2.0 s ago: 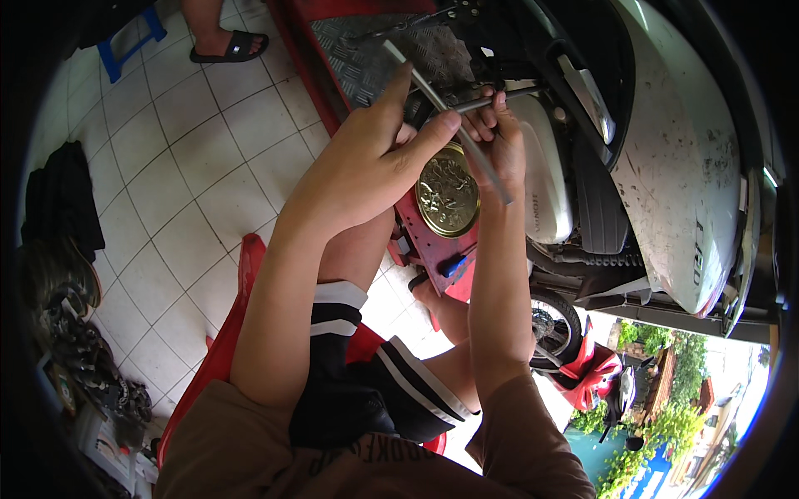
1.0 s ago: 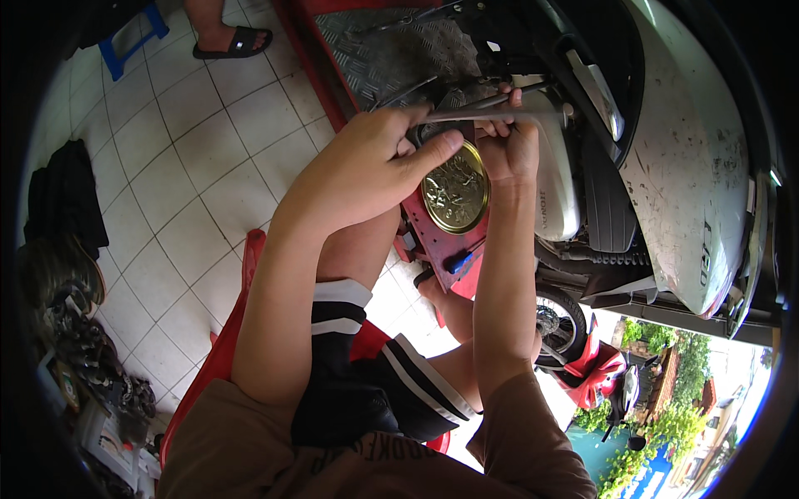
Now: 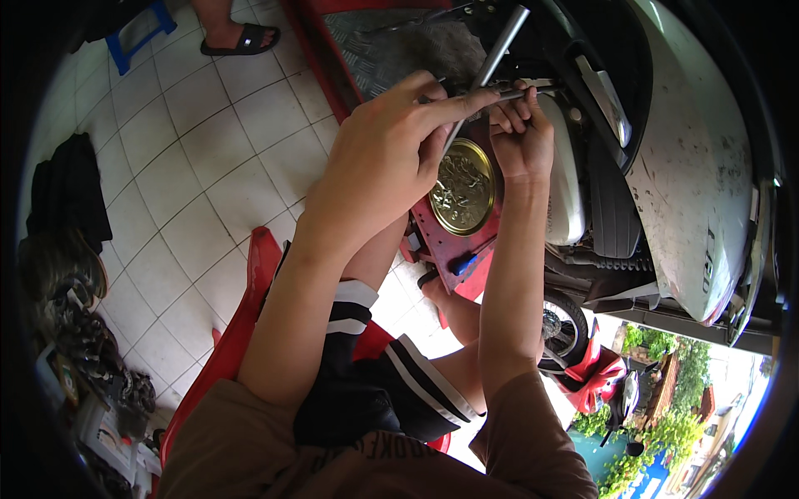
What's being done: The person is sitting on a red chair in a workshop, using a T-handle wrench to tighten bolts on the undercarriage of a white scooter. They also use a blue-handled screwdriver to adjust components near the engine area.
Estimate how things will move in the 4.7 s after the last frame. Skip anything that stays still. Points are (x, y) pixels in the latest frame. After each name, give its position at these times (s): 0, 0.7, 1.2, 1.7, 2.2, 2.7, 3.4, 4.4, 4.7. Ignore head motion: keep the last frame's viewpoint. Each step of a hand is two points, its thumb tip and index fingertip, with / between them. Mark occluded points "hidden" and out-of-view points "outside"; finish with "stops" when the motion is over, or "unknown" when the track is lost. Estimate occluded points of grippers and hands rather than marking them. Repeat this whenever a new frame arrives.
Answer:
metal T-handle wrench: (497, 96) (498, 99) (493, 112) (495, 113) (504, 111) (492, 112) (481, 185) (462, 152) (462, 140)
left hand: (449, 120)/(490, 91) (495, 133)/(482, 112) (477, 172)/(471, 128) (481, 160)/(497, 110) (474, 150)/(501, 105) (465, 142)/(438, 158) (446, 255)/(417, 251) (460, 174)/(431, 187) (450, 158)/(432, 176)
right hand: (537, 88)/(524, 88) (498, 94)/(477, 98) (520, 98)/(499, 98) (530, 97)/(512, 99) (536, 97)/(520, 99) (541, 88)/(539, 88) (529, 104)/(537, 103) (501, 110)/(495, 102) (502, 103)/(497, 94)

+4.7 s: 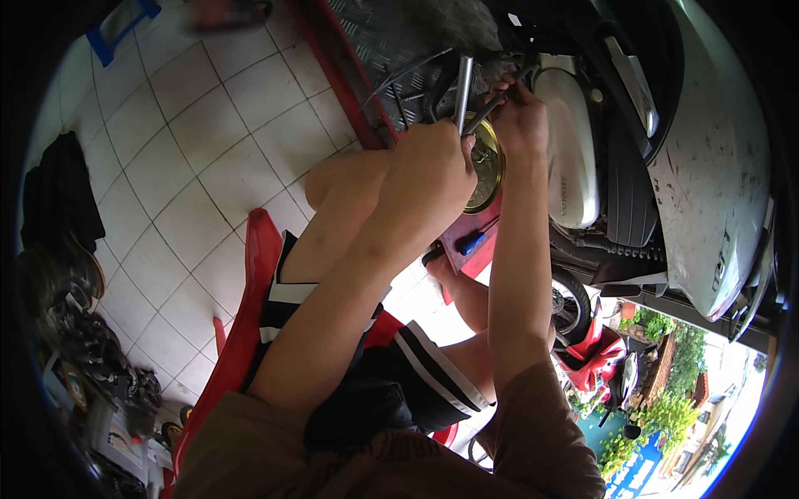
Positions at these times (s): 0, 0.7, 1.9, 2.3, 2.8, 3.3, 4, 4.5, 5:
metal T-handle wrench: (479, 117) (492, 113) (465, 66) (471, 56) (472, 50) (466, 59) (468, 60) (477, 60) (466, 62)
left hand: (473, 140)/(451, 159) (478, 146)/(460, 160) (409, 50)/(438, 83) (417, 133)/(440, 97) (434, 100)/(441, 69) (444, 122)/(458, 91) (423, 96)/(409, 67) (444, 90)/(433, 72) (449, 88)/(432, 65)
right hand: (519, 79)/(515, 69) (522, 76)/(517, 66) (457, 60)/(438, 63) (470, 46)/(448, 52) (455, 41)/(438, 47) (462, 56)/(446, 53) (471, 54)/(458, 48) stops

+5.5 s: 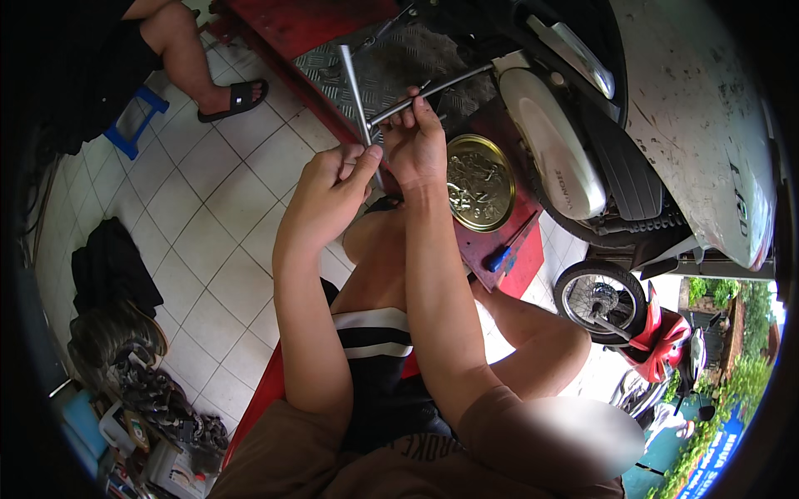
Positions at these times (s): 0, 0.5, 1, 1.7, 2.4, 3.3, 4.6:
metal T-handle wrench: (406, 104) (407, 101) (405, 104) (407, 105) (418, 100) (410, 115) (433, 122)
left hand: (378, 149)/(372, 134) (376, 141)/(377, 139) (369, 137)/(368, 127) (375, 138)/(376, 124) (371, 136)/(373, 135) (348, 126)/(342, 187) (395, 150)/(378, 170)
right hand: (418, 95)/(410, 90) (421, 94)/(413, 90) (425, 94)/(417, 91) (431, 92)/(423, 89) (436, 90)/(421, 89) (439, 92)/(422, 102) (499, 66)/(488, 61)

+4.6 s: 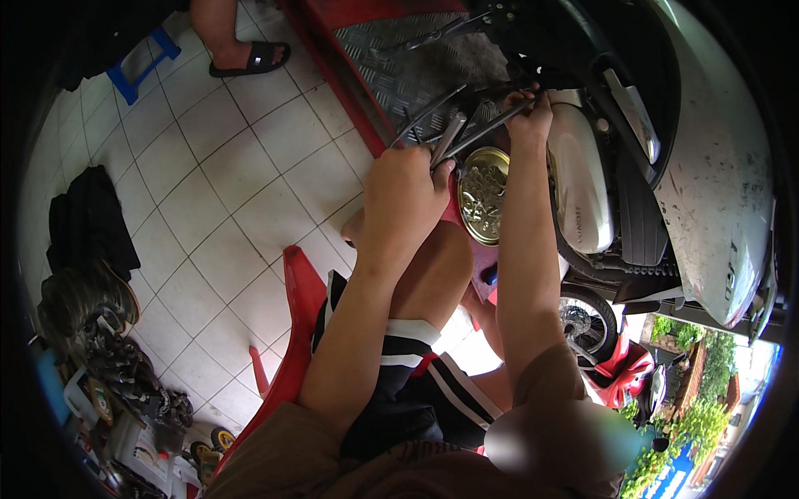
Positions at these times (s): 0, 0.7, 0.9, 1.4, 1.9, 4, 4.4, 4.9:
metal T-handle wrench: (477, 133) (449, 192) (454, 199) (459, 192) (488, 178) (511, 167) (497, 176) (502, 169)
left hand: (449, 158)/(425, 174) (426, 182)/(404, 195) (433, 194)/(405, 205) (434, 213)/(410, 219) (467, 200)/(454, 206) (456, 166)/(439, 179) (452, 181)/(467, 201) (471, 143)/(460, 112)
right hand: (543, 92)/(534, 84) (489, 183)/(482, 175) (495, 178)/(491, 174) (501, 162)/(504, 163) (533, 134)/(533, 132) (513, 180)/(495, 173) (483, 197)/(471, 201) (468, 163)/(464, 173)

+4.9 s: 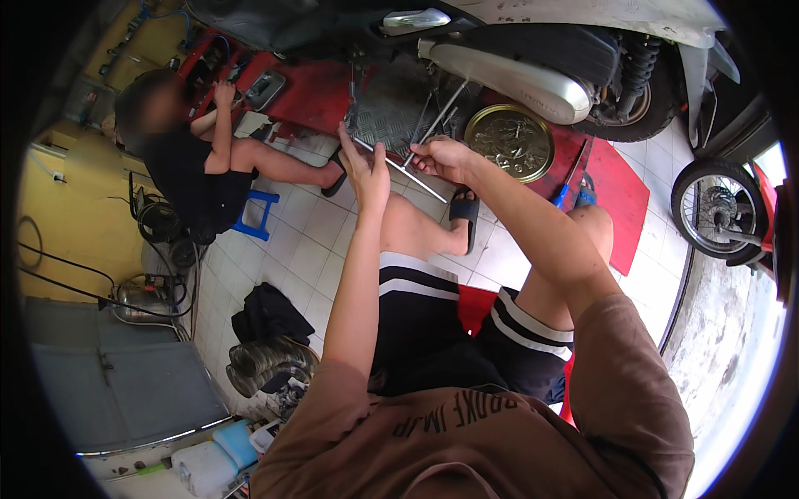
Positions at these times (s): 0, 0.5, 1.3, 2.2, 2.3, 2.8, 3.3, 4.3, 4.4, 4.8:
left hand: (376, 141)/(368, 132) (414, 181)/(425, 185) (417, 193)/(403, 168) (412, 180)/(406, 168) (426, 188)/(419, 170) (416, 185)/(400, 168) (406, 197)/(399, 197) (441, 185)/(425, 189) stops
right hand: (409, 146)/(411, 153) (422, 148)/(426, 154) (428, 140)/(426, 145) (430, 130)/(428, 133) (431, 126)/(430, 130) (432, 127)/(431, 131) (439, 122)/(435, 124) stops

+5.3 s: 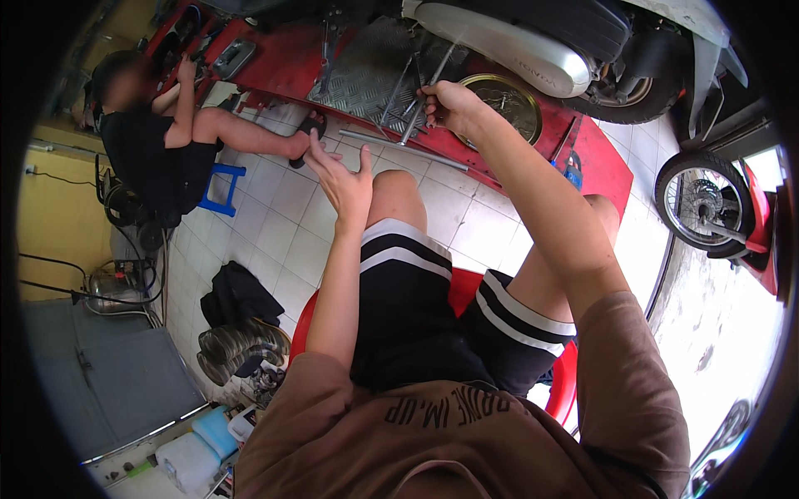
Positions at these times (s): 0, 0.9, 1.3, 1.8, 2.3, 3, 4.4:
metal T-handle wrench: (424, 100) (411, 104) (409, 108) (428, 115) (498, 158) (540, 159) (528, 147)
left hand: (367, 144)/(322, 128) (390, 143)/(410, 141) (373, 132)/(373, 118) (351, 159)/(379, 161) (430, 63)/(438, 63) (456, 78)/(463, 81) (490, 107)/(491, 115)
right hand: (422, 89)/(420, 93) (407, 101)/(406, 110) (412, 92)/(410, 102) (424, 106)/(422, 112) (489, 154)/(499, 167) (538, 164)/(549, 177) (517, 135)/(527, 155)

